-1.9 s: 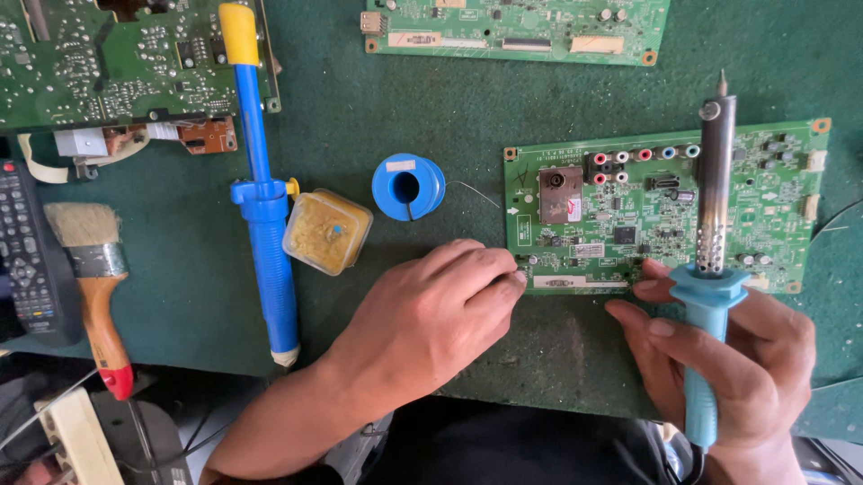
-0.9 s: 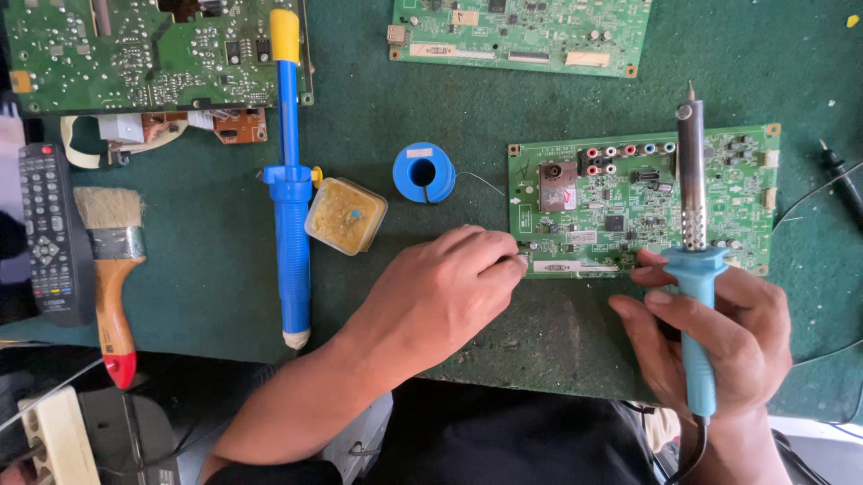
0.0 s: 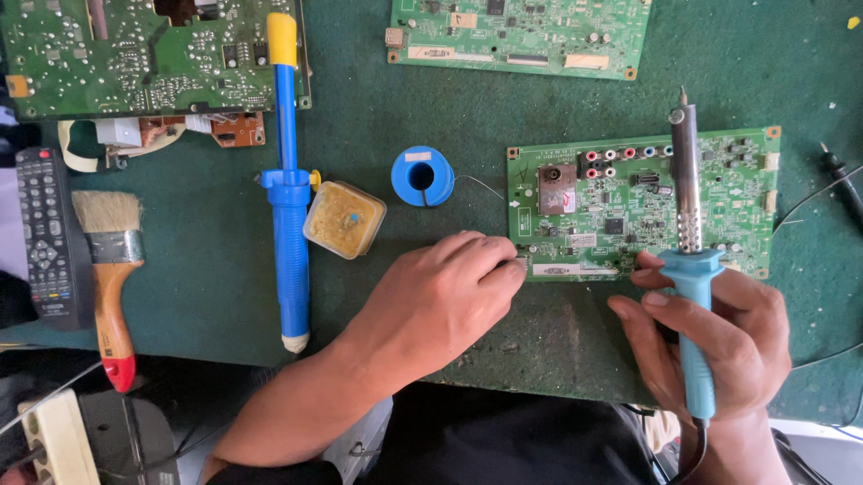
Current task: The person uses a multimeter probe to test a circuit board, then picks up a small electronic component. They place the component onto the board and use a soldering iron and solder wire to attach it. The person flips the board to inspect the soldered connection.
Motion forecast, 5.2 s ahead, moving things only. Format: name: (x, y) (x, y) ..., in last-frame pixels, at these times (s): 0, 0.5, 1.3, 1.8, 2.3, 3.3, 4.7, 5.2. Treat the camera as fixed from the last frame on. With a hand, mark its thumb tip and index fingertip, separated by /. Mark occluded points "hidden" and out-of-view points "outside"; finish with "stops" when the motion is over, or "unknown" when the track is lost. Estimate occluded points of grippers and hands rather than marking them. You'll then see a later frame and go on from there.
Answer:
light blue soldering iron: (692, 267) (692, 267) (725, 291) (732, 314) (707, 321) (793, 330) (658, 366) (657, 366)
blue solder wire spool: (422, 176) (422, 176) (543, 324) (523, 310) (505, 310) (464, 244) (490, 244) (487, 237)
left hand: (503, 279)/(504, 280) (517, 270)/(495, 263) (571, 378)/(587, 304) (555, 356)/(563, 300) (558, 346)/(544, 312) (491, 262)/(493, 228) (515, 255)/(512, 218) (521, 260)/(498, 191)
right hand: (618, 302)/(658, 304) (618, 303)/(659, 306) (629, 323)/(704, 350) (621, 368)/(707, 377) (588, 390)/(677, 382) (849, 405)/(847, 357) (673, 393)/(695, 377) (671, 394)/(694, 376)

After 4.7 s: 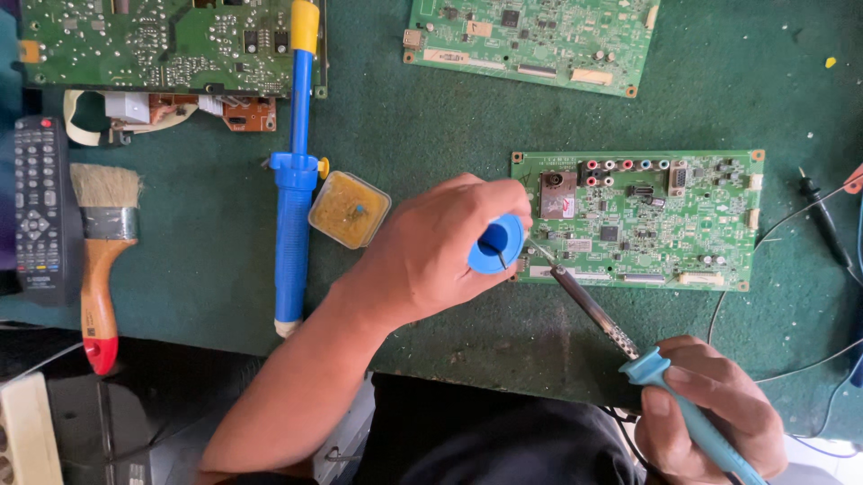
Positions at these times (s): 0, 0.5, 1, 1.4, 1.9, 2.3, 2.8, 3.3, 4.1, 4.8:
light blue soldering iron: (647, 368) (646, 368) (628, 363) (623, 361) (623, 362) (623, 362) (637, 373) (626, 367) stops
blue solder wire spool: (495, 242) (493, 236) (506, 240) (507, 242) (507, 244) (511, 246) (507, 248) (514, 255) stops
left hand: (518, 255)/(520, 216) (524, 259)/(509, 190) (517, 270)/(522, 198) (517, 271)/(525, 201) (515, 273)/(525, 202) (518, 267)/(529, 209) (517, 269)/(525, 214) (524, 273)/(535, 215) (526, 273)/(537, 222) (528, 277)/(541, 221)
right hand: (660, 394)/(682, 378) (658, 395)/(681, 377) (630, 389)/(654, 373) (627, 386)/(653, 370) (626, 387)/(649, 372) (624, 387)/(649, 371) (644, 400)/(666, 384) (627, 390)/(652, 380) (624, 387)/(649, 377) (629, 393)/(654, 380)

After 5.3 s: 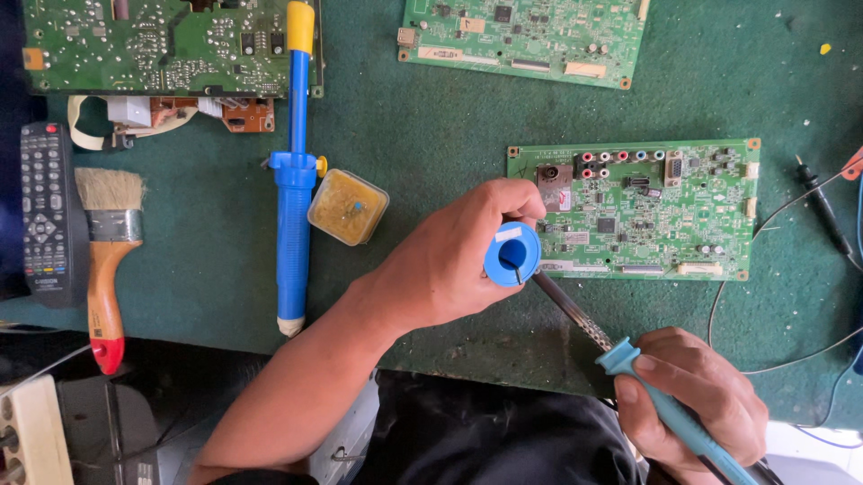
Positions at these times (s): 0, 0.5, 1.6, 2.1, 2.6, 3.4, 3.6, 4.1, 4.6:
light blue soldering iron: (619, 357) (618, 357) (619, 360) (618, 360) (659, 377) outside (697, 363) (630, 362) (626, 359)
blue solder wire spool: (512, 253) (514, 255) (515, 261) (516, 262) (473, 211) (453, 206) (466, 228) (511, 255) (518, 270)
left hand: (524, 268)/(533, 214) (524, 268)/(538, 217) (524, 273)/(540, 226) (528, 273)/(543, 226) (516, 212)/(480, 188) (496, 225)/(459, 166) (512, 245)/(477, 167) (521, 277)/(536, 204) (526, 281)/(548, 230)
right hand: (621, 381)/(646, 368) (621, 379)/(645, 369) (623, 380)/(646, 372) (623, 382)/(644, 374) (676, 404)/(696, 389) outside (716, 396)/(744, 384) (642, 383)/(661, 374) (633, 380)/(653, 371)

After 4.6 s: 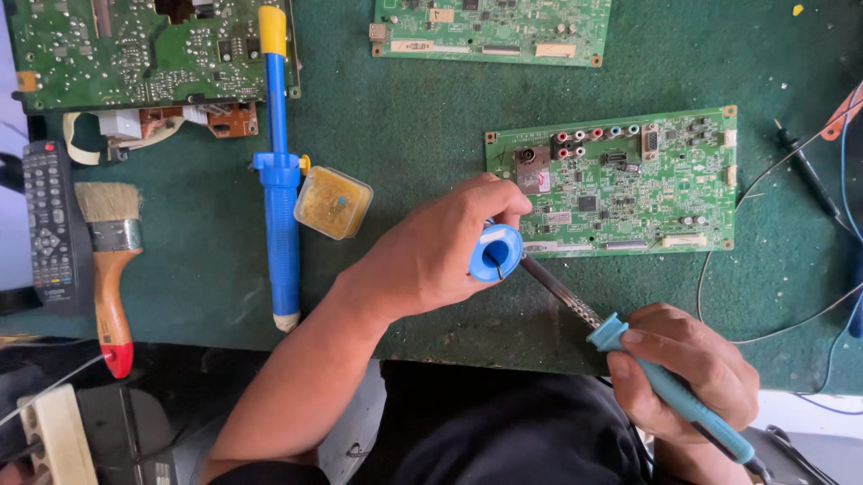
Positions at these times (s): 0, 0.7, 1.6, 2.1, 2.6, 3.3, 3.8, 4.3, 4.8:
light blue soldering iron: (608, 333) (606, 332) (605, 333) (784, 353) outside (827, 251) outside outside outside
blue solder wire spool: (495, 252) (497, 258) (494, 252) (428, 178) (418, 173) (397, 181) stops
green circuit board with AV jacks: (612, 185) (612, 185) (612, 185) (612, 185) (612, 185) (602, 190) (625, 173) (626, 158) (619, 163)
left hand: (507, 263)/(521, 211) (504, 258)/(522, 232) (506, 254)/(511, 231) (467, 181)/(413, 142) (459, 172)/(425, 141) (484, 270)/(493, 237) (489, 255)/(490, 233) (484, 228)/(490, 207) (486, 241)/(492, 214)
right hand: (616, 353)/(634, 343) (615, 352)/(628, 341) (615, 356)/(630, 343) (813, 391)/(806, 374) outside (841, 317)/(827, 281) (766, 250)/outside (775, 202)/outside (767, 223)/outside

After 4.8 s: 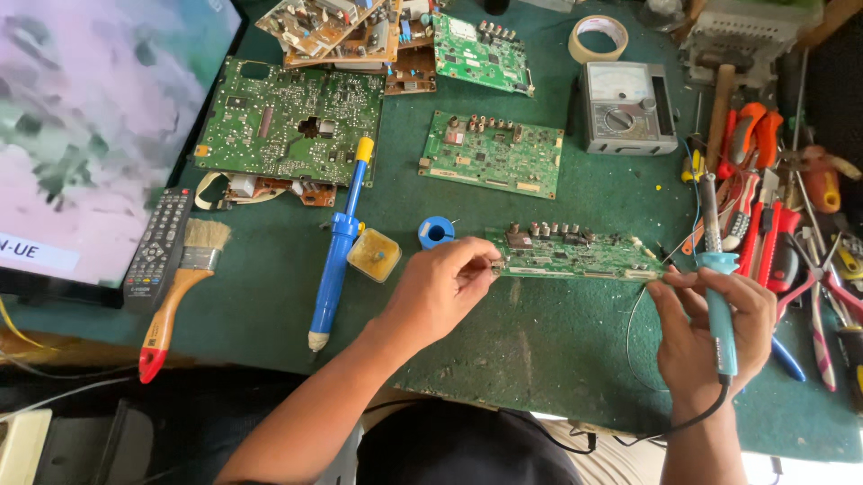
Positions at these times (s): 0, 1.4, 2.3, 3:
light blue soldering iron: (716, 264) (808, 429) (788, 437) (789, 428)
green circuit board with AV jacks: (573, 256) (657, 274) (665, 378) (632, 295)
left hand: (490, 277)/(496, 259) (517, 325)/(510, 297) (515, 352)/(529, 344) (507, 339)/(503, 307)
right hand: (658, 284)/(714, 281) (718, 326)/(773, 324) (799, 404)/(776, 357) (693, 353)/(772, 363)

